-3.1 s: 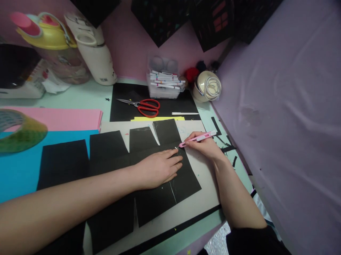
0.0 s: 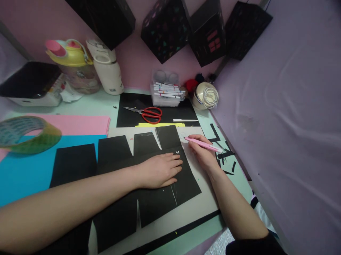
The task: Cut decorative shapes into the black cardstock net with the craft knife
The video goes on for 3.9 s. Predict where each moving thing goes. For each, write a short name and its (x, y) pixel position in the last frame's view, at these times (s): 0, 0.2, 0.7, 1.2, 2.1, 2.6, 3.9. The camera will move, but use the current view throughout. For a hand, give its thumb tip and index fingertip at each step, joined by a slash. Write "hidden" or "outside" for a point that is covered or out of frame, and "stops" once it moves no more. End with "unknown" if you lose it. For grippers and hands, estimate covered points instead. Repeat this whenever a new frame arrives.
pink craft knife: (203, 145) (204, 144) (205, 144) (195, 145) (201, 145) (200, 147) (182, 128)
black cardstock net: (119, 185) (120, 187) (126, 193) (138, 172) (131, 206) (129, 225) (139, 196)
left hand: (177, 181)/(181, 170) (177, 181)/(181, 170) (182, 171)/(182, 158) (150, 137)/(148, 118) (106, 179)/(92, 179) (159, 191)/(167, 159) (173, 176)/(177, 158)
right hand: (190, 141)/(188, 138) (190, 140)/(188, 141) (192, 140)/(190, 137) (190, 141)/(187, 137) (193, 140)/(190, 136) (189, 141)/(186, 138) (173, 131)/(172, 132)

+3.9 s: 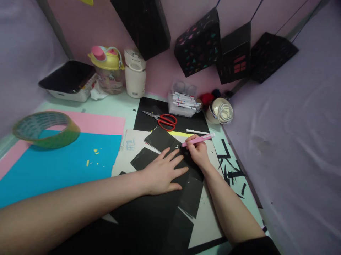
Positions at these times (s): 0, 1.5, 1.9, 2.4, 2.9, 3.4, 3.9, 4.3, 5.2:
pink craft knife: (198, 140) (193, 136) (193, 136) (193, 135) (193, 134) (202, 141) (198, 145) (196, 147) (194, 155)
right hand: (188, 141)/(186, 142) (185, 140)/(183, 143) (184, 140)/(183, 143) (184, 139)/(183, 143) (184, 138)/(183, 142) (190, 136)/(191, 141) (186, 143)/(187, 146) (184, 144)/(185, 148) (182, 147)/(184, 153)

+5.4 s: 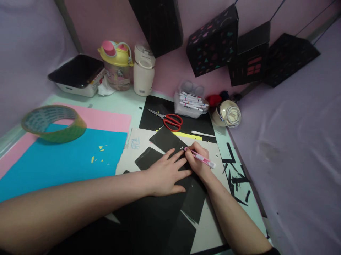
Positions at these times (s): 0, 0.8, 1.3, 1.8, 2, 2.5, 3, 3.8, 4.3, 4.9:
pink craft knife: (200, 157) (201, 155) (200, 156) (200, 154) (201, 155) (204, 151) (207, 144) (202, 144) stops
right hand: (187, 149)/(189, 155) (188, 147)/(189, 152) (187, 148)/(189, 154) (187, 148)/(189, 153) (188, 147)/(189, 153) (190, 144)/(192, 145) (195, 140)/(194, 139) (190, 146)/(190, 146) stops

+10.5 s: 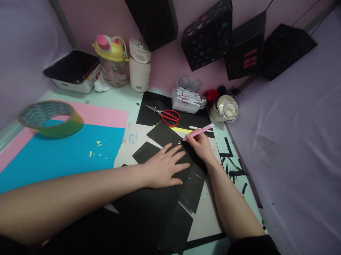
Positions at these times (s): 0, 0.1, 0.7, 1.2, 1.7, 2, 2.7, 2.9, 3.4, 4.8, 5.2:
pink craft knife: (198, 132) (199, 135) (200, 140) (200, 145) (200, 145) (200, 145) (197, 148) (196, 148) stops
right hand: (186, 135)/(188, 138) (186, 136)/(190, 139) (186, 140)/(185, 139) (185, 141)/(188, 144) (186, 141)/(189, 145) (186, 141)/(189, 146) (187, 141)/(188, 148) stops

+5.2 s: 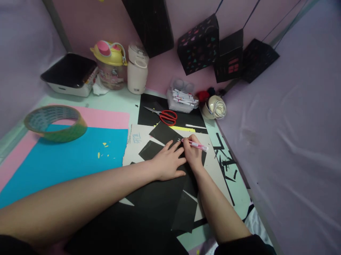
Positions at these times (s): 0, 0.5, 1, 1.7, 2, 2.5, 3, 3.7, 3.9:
pink craft knife: (195, 145) (196, 137) (197, 130) (194, 132) (195, 132) (195, 131) (195, 131) stops

